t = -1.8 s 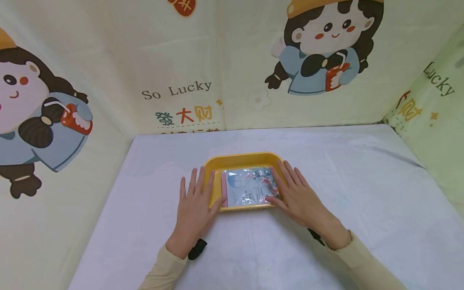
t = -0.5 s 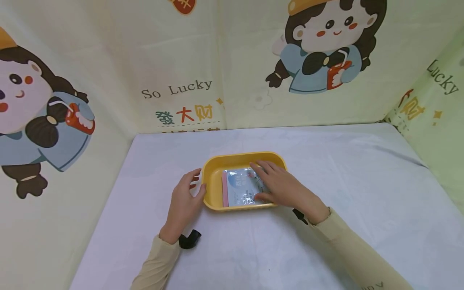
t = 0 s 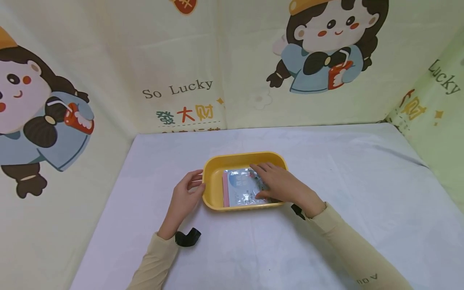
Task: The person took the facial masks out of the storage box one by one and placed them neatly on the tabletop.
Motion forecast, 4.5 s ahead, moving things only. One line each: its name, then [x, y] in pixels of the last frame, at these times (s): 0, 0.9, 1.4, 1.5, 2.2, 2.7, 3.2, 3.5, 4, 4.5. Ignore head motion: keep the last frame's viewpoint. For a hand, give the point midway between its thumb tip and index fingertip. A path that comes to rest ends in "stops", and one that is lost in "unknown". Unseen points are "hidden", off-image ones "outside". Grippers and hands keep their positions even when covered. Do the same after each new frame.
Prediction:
blue floral facial mask packet: [252, 187] [254, 188] [254, 187] [253, 187] [254, 187] [254, 187] [255, 180] [258, 177] [264, 171] [272, 163]
right hand: [254, 183] [253, 188] [253, 186] [252, 183] [254, 175] [255, 173] [258, 170] [263, 166] [270, 159] [281, 150]

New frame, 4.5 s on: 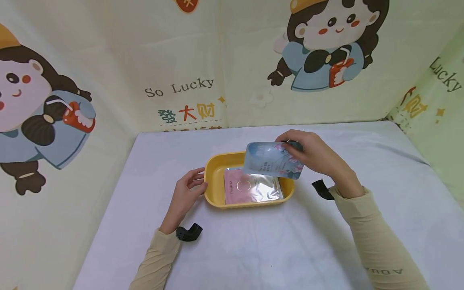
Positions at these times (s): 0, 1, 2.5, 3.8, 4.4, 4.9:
blue floral facial mask packet: [273, 160] [297, 156] [320, 157] [312, 157] [309, 159] [306, 159]
right hand: [282, 147] [307, 144] [329, 144] [316, 146] [310, 145] [307, 147]

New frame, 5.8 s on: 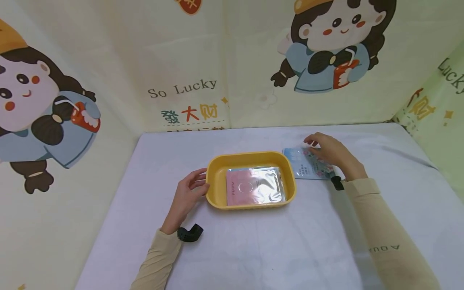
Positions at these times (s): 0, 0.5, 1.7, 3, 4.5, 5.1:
right hand: [308, 148] [303, 149] [273, 167] [257, 182] [256, 178] [259, 171]

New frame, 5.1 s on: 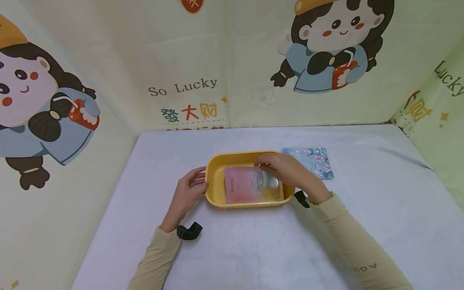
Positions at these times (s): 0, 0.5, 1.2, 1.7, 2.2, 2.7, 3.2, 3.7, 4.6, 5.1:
pink and silver facial mask packet: [254, 184] [255, 183] [262, 172] [273, 169] [284, 166] [296, 165] [307, 163] [319, 160] [336, 158] [342, 161]
right hand: [259, 170] [263, 168] [272, 157] [284, 154] [295, 152] [308, 150] [319, 148] [332, 144] [349, 144] [354, 145]

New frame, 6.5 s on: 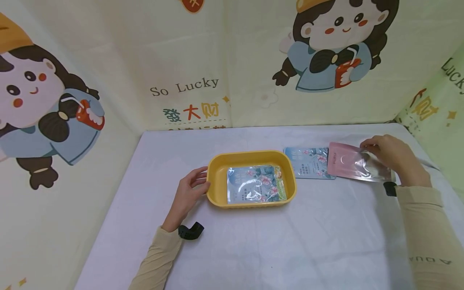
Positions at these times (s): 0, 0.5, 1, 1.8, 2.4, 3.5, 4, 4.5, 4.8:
right hand: [368, 149] [367, 153] [364, 153] [353, 147] [335, 143] [298, 154] [284, 161] [270, 166] [265, 170]

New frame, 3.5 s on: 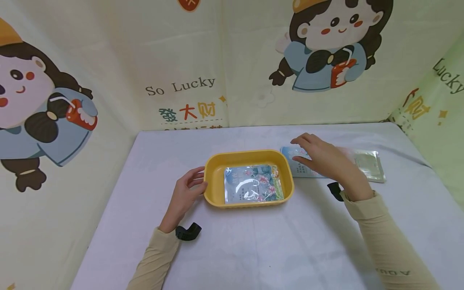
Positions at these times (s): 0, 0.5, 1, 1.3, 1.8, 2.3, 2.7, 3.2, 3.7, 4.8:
right hand: [295, 154] [281, 161] [268, 166] [263, 170] [255, 176] [255, 181] [254, 181] [253, 182] [257, 177] [261, 168]

